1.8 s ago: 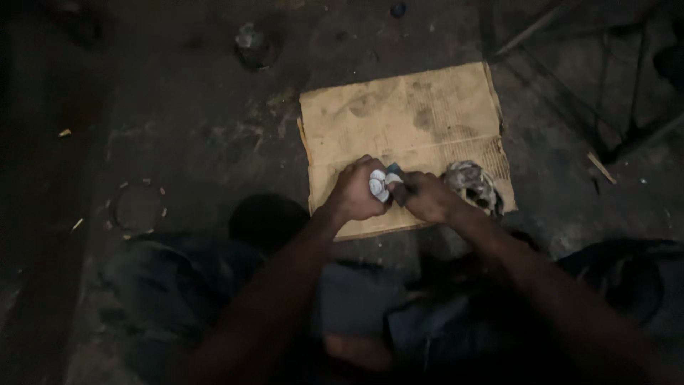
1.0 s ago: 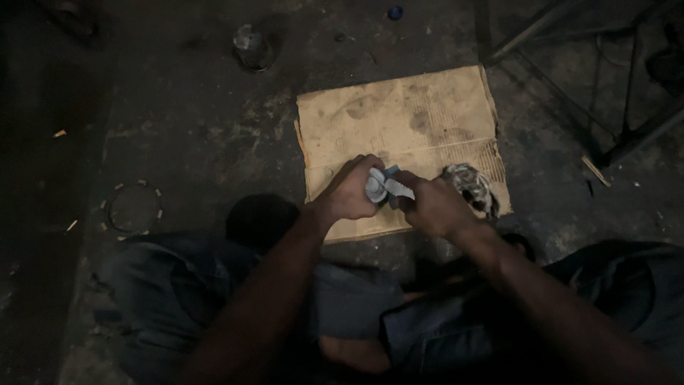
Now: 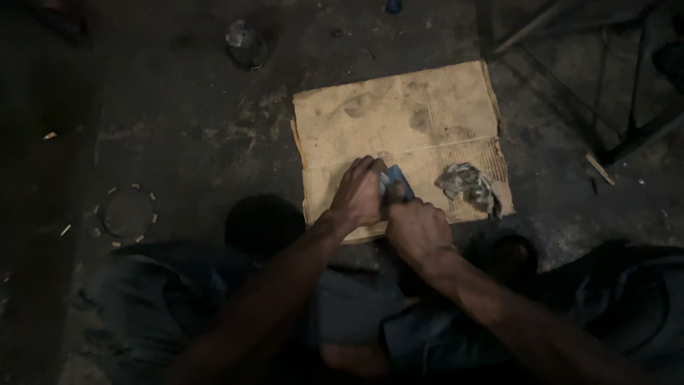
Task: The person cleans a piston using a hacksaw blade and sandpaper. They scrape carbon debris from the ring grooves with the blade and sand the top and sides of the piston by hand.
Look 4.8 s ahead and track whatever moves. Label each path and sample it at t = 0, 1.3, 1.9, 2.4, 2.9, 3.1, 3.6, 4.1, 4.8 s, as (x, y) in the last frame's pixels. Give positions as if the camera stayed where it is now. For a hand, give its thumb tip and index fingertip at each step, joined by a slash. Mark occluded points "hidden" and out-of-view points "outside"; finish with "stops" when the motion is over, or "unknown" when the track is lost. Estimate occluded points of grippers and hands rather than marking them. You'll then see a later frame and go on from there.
hacksaw blade: (393, 196) (398, 181) hidden hidden hidden (418, 162) (443, 130) (427, 119) (407, 137)
left hand: (391, 199)/(385, 171) (387, 205)/(375, 153) (387, 199)/(374, 165) (385, 203)/(374, 164) (392, 200)/(373, 164) (390, 204)/(376, 167) (389, 199)/(374, 156) stops
right hand: (399, 215)/(405, 192) (390, 189)/(400, 183) (392, 204)/(401, 199) (398, 199)/(403, 192) (399, 206)/(403, 197) (411, 165)/(422, 159) (402, 145)/(398, 157) (399, 142)/(414, 163) (390, 162)/(401, 165)

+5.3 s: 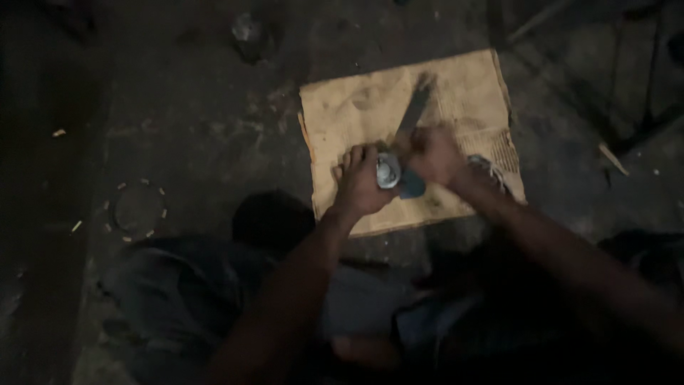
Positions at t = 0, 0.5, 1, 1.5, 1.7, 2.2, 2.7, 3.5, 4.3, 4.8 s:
silver metal piston: (387, 170) (387, 169) (388, 171) (386, 182) (389, 171) (390, 173) (388, 173) (391, 180) (396, 177) (402, 172)
hacksaw blade: (413, 113) (405, 135) (450, 94) (390, 137) (436, 101) (421, 117) (405, 140) (433, 112) (452, 111) (439, 116)
left hand: (400, 193)/(380, 149) (399, 190)/(380, 153) (399, 192)/(381, 154) (394, 191)/(378, 149) (398, 193)/(383, 149) (401, 198)/(383, 151) (401, 195)/(381, 152) (409, 198)/(393, 161) (416, 198)/(408, 162) (424, 196)/(417, 157)
right hand: (397, 150)/(412, 151) (396, 161)/(412, 169) (426, 119)/(432, 135) (387, 172)/(400, 176) (410, 125)/(412, 138) (406, 154)/(414, 157) (389, 166)/(399, 165) (424, 128)/(413, 128) (486, 67)/(451, 113) (483, 70)/(449, 123)

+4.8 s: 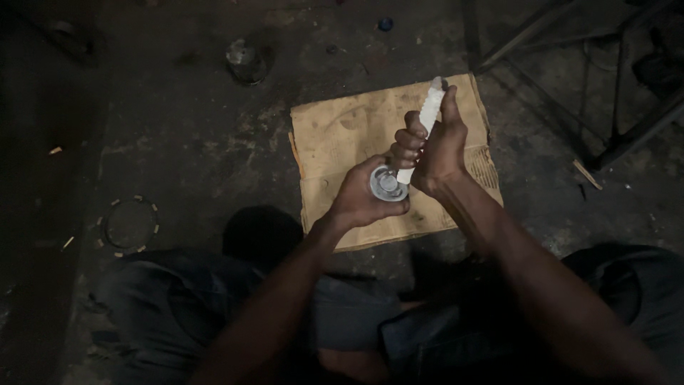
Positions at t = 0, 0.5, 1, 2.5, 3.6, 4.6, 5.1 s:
silver metal piston: (388, 183) (389, 181) (386, 183) (391, 172) (389, 168) (390, 172) (395, 175)
hacksaw blade: (421, 129) (434, 113) (423, 128) (442, 114) (459, 101) (444, 112) (446, 113)
left hand: (408, 206)/(402, 169) (404, 204)/(390, 169) (408, 203)/(389, 162) (409, 195)/(395, 156) (407, 189)/(390, 149) (414, 193)/(393, 155) (420, 192)/(399, 156)
right hand: (461, 87)/(430, 136) (470, 90)/(433, 136) (454, 107)/(420, 153) (483, 95)/(432, 142) (491, 97)/(437, 124) (487, 98)/(439, 141) (485, 97)/(439, 142)

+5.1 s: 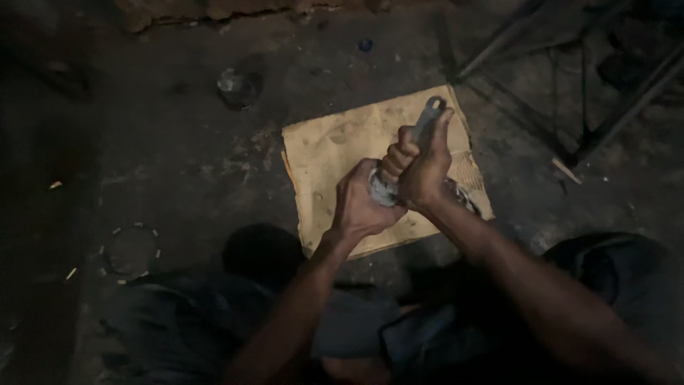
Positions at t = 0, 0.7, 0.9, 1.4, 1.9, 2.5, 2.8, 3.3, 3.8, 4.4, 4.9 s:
silver metal piston: (383, 187) (375, 180) (376, 185) (364, 182) (361, 172) (350, 182) stops
hacksaw blade: (423, 126) (434, 121) (418, 136) (411, 146) (426, 130) (411, 145) (410, 144) (402, 147) (399, 153) stops
left hand: (407, 202)/(384, 169) (393, 201)/(372, 166) (397, 204)/(375, 170) (382, 206)/(370, 167) (382, 195)/(366, 155) (331, 154)/(356, 158) (335, 156)/(350, 163) (339, 157)/(346, 167) (342, 165)/(343, 170) stops
right hand: (458, 109)/(420, 154) (469, 110)/(423, 144) (450, 117)/(414, 160) (420, 127)/(393, 137) (400, 146)/(397, 140) (371, 160)/(366, 160) (367, 163)/(367, 161) (361, 168)/(362, 168) (361, 168)/(363, 171) (358, 170)/(366, 183) (360, 168)/(366, 179)

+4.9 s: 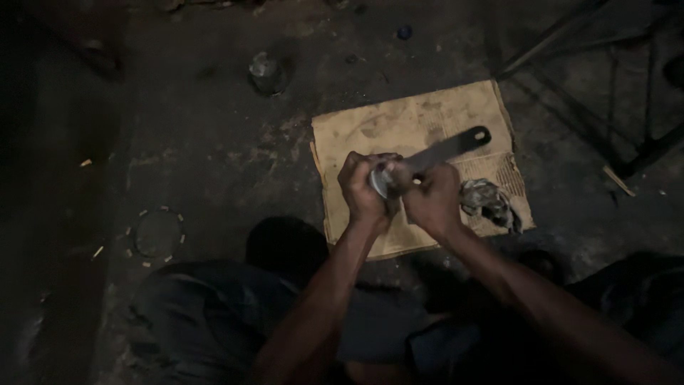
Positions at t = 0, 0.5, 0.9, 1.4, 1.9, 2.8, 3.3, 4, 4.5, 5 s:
hacksaw blade: (440, 152) (442, 151) (439, 152) (435, 158) (430, 154) (427, 156) (439, 141) (462, 133) (440, 145) (430, 149)
left hand: (369, 161)/(374, 167) (372, 162)/(375, 169) (374, 158)/(377, 168) (372, 163)/(376, 170) (369, 165)/(374, 169) (367, 161)/(374, 170) (366, 156)/(373, 163) (352, 150)/(367, 151) (366, 143)/(380, 154) (368, 152)/(371, 155)
right hand: (392, 165)/(398, 176) (392, 162)/(398, 178) (393, 163)/(400, 179) (388, 173)/(390, 174) (391, 166)/(407, 188) (387, 174)/(389, 174) (393, 159)/(399, 170) (404, 155)/(402, 159) (395, 169)/(400, 171) (387, 169)/(391, 164)

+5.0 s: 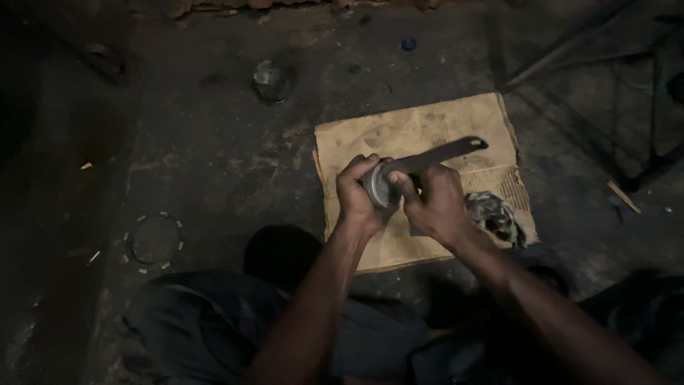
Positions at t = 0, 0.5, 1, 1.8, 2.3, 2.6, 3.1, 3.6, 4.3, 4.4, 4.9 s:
silver metal piston: (378, 185) (380, 186) (382, 189) (383, 196) (384, 199) (383, 197) (387, 200) (384, 196) stops
hacksaw blade: (434, 156) (427, 158) (427, 149) (415, 171) (410, 172) (408, 182) (418, 167) (418, 163) (409, 174) (427, 154) (449, 150)
left hand: (372, 158)/(374, 162) (374, 161)/(372, 172) (375, 165)/(372, 178) (383, 166)/(376, 181) (380, 170)/(375, 178) (383, 170)/(380, 181) (383, 170)/(379, 182) (381, 166)/(378, 174) (380, 165)/(377, 174) (381, 168)/(381, 175) (372, 163)/(382, 166)
right hand: (390, 176)/(394, 171) (391, 183)/(392, 175) (393, 179)/(398, 183) (393, 185)/(400, 188) (398, 190)/(407, 199) (394, 195)/(392, 187) (393, 183)/(399, 183) (391, 184)/(404, 186) (391, 194)/(395, 191) (390, 176)/(419, 193) (424, 153)/(418, 144)

